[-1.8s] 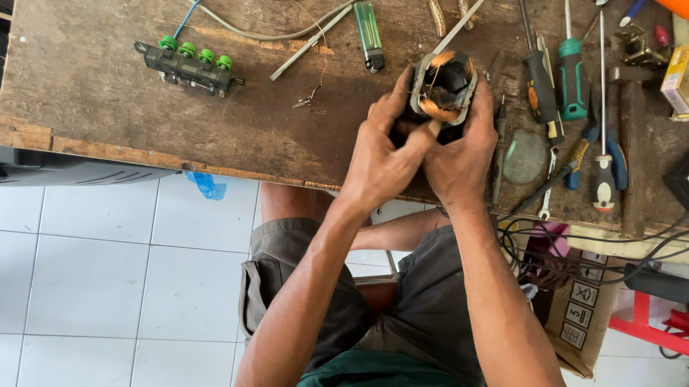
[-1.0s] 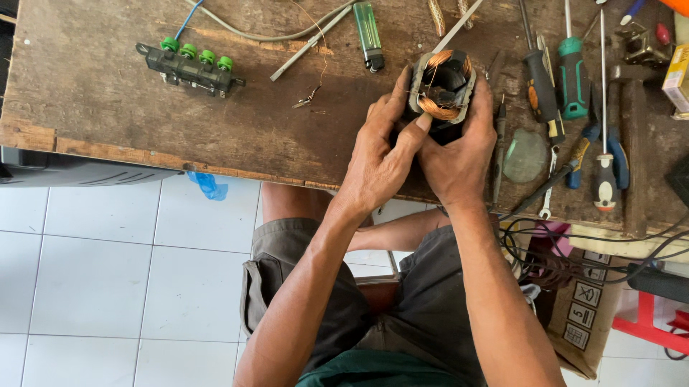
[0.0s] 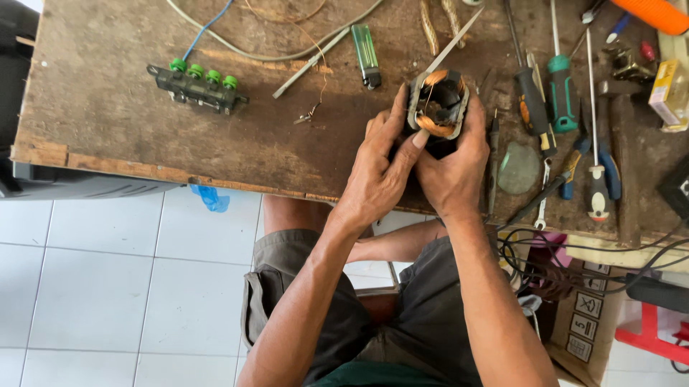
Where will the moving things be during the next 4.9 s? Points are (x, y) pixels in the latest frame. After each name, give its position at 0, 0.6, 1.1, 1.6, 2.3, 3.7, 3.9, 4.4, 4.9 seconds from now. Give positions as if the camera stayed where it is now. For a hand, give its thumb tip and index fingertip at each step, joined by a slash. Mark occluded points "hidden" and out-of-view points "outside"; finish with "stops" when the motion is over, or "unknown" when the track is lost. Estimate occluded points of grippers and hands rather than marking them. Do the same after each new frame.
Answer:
right hand: (408, 133)/(457, 91) (407, 139)/(455, 94) (408, 145)/(459, 97) (403, 143)/(448, 95) (403, 144)/(454, 102) (405, 144)/(453, 105) (405, 144)/(455, 103) (407, 145)/(463, 100) (407, 144)/(462, 96)

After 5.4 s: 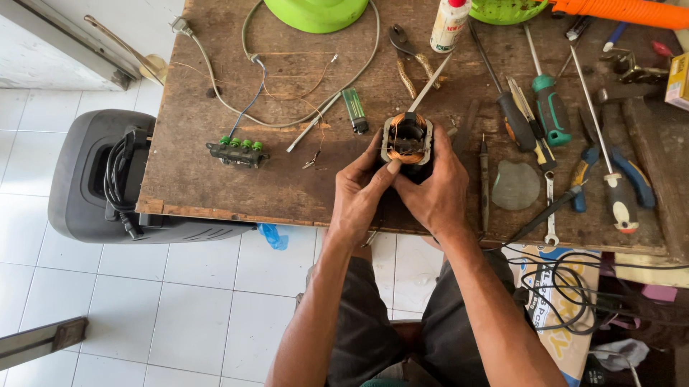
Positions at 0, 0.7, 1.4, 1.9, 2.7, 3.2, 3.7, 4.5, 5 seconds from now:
motor stator with copper coils: (407, 141) (407, 142) (394, 141) stops
left hand: (399, 169)/(386, 135) (412, 173)/(385, 135) (390, 176)/(374, 145) (382, 172)/(375, 145) (381, 171)/(376, 145) (387, 179)/(371, 135) stops
right hand: (386, 172)/(423, 131) (395, 170)/(424, 132) (403, 178)/(418, 129) (394, 178)/(420, 132) (397, 175)/(421, 135) (394, 178)/(425, 126) (388, 184)/(419, 136) (388, 179)/(419, 133) (391, 179)/(422, 135)

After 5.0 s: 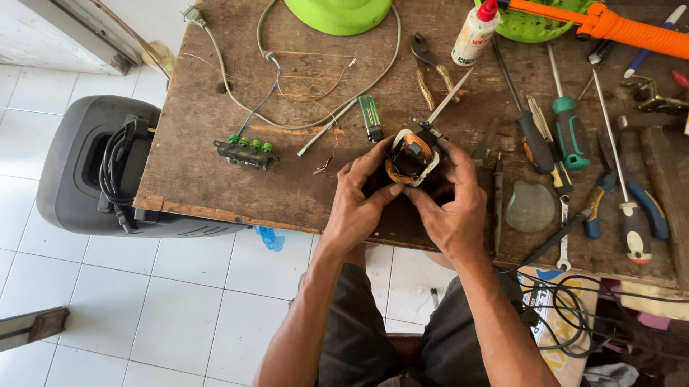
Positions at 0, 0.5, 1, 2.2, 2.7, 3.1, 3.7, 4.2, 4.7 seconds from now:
motor stator with copper coils: (412, 158) (414, 157) (413, 158) (424, 158) (420, 155) (415, 155) (414, 143) (420, 138) (420, 139)
left hand: (406, 192)/(391, 142) (406, 192)/(394, 144) (403, 191)/(396, 146) (402, 182)/(402, 138) (417, 200)/(407, 123) (417, 192)/(402, 130) (421, 177)/(388, 122) (414, 170)/(394, 124) (413, 170)/(393, 123)
right hand: (407, 192)/(443, 150) (406, 192)/(445, 150) (404, 194)/(441, 150) (406, 194)/(452, 134) (414, 181)/(448, 127) (405, 177)/(436, 130) (418, 186)/(440, 140) (439, 163)/(446, 134) (440, 163)/(445, 135)

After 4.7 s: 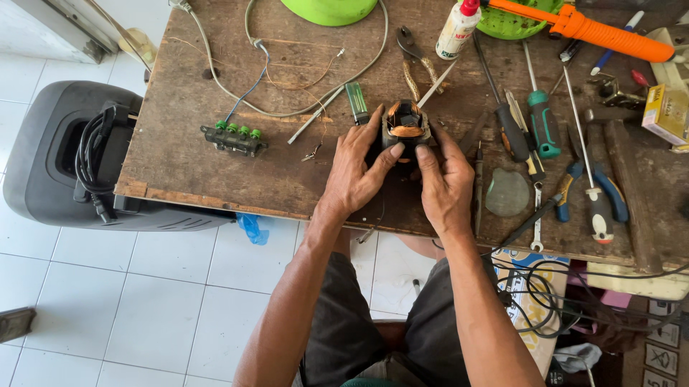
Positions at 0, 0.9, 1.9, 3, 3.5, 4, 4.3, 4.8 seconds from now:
motor stator with copper coils: (406, 126) (404, 128) (403, 135) (394, 136) (398, 138) (407, 135) stops
black heat gun: hidden hidden hidden outside outside outside outside (428, 270)
left hand: (399, 155)/(380, 111) (406, 162)/(380, 113) (411, 172)/(386, 114) (401, 170)/(381, 119) (416, 172)/(387, 115) (418, 173)/(383, 112) (379, 203)/(339, 150) (419, 233)/(416, 215)
right hand: (425, 148)/(429, 122) (417, 154)/(426, 127) (416, 160)/(426, 125) outside unknown

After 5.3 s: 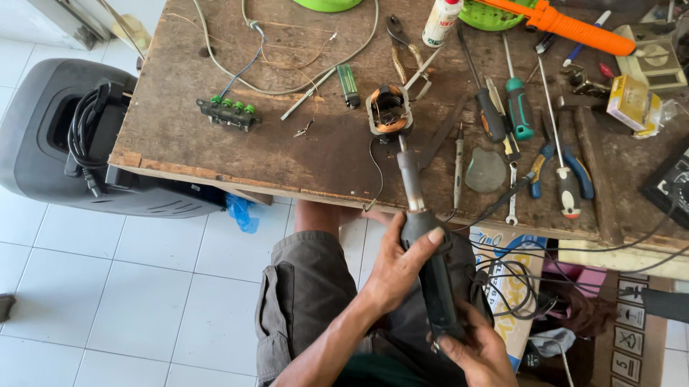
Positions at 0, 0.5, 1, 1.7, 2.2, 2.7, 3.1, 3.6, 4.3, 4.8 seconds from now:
left hand: (439, 240)/(427, 236) (441, 245)/(431, 240) (439, 239)/(432, 238) (418, 234)/(425, 228) (368, 161)/(360, 135) (385, 134)/(373, 92) stops
right hand: (444, 345)/(449, 308) (448, 356)/(457, 318) (442, 342)/(454, 296) (431, 328)/(443, 280) (437, 329)/(440, 287) stops

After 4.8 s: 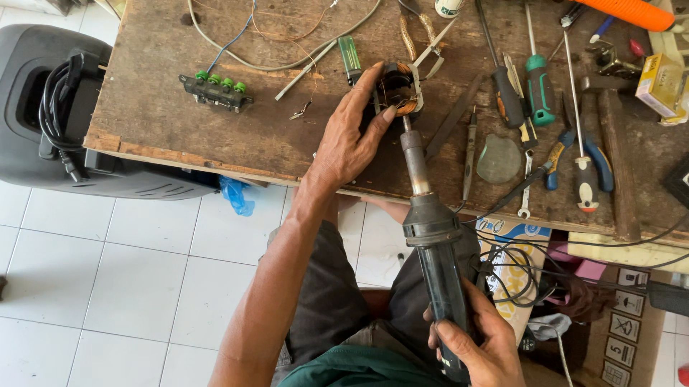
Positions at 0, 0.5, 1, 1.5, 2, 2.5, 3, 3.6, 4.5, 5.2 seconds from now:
black heat gun: (432, 221) (430, 222) (430, 221) (435, 221) (436, 220) (431, 218) (417, 230) (419, 230) (421, 241) (415, 246)
left hand: (391, 118)/(379, 72) (385, 113)/(378, 72) (370, 106)/(370, 71) (345, 100)/(347, 85) (350, 103)/(350, 85) (363, 158)/(349, 135) (432, 292)/(436, 287) (429, 266)/(435, 278) (433, 270)/(447, 274) (425, 283)/(438, 283)
right hand: (443, 330)/(445, 281) (443, 329)/(446, 281) (443, 330)/(444, 280) (446, 329)/(448, 280) (447, 328)/(446, 283) (444, 328)/(447, 279) (428, 336)/(436, 285) (429, 341)/(447, 283) (463, 142)/(474, 129) (460, 132)/(472, 110)

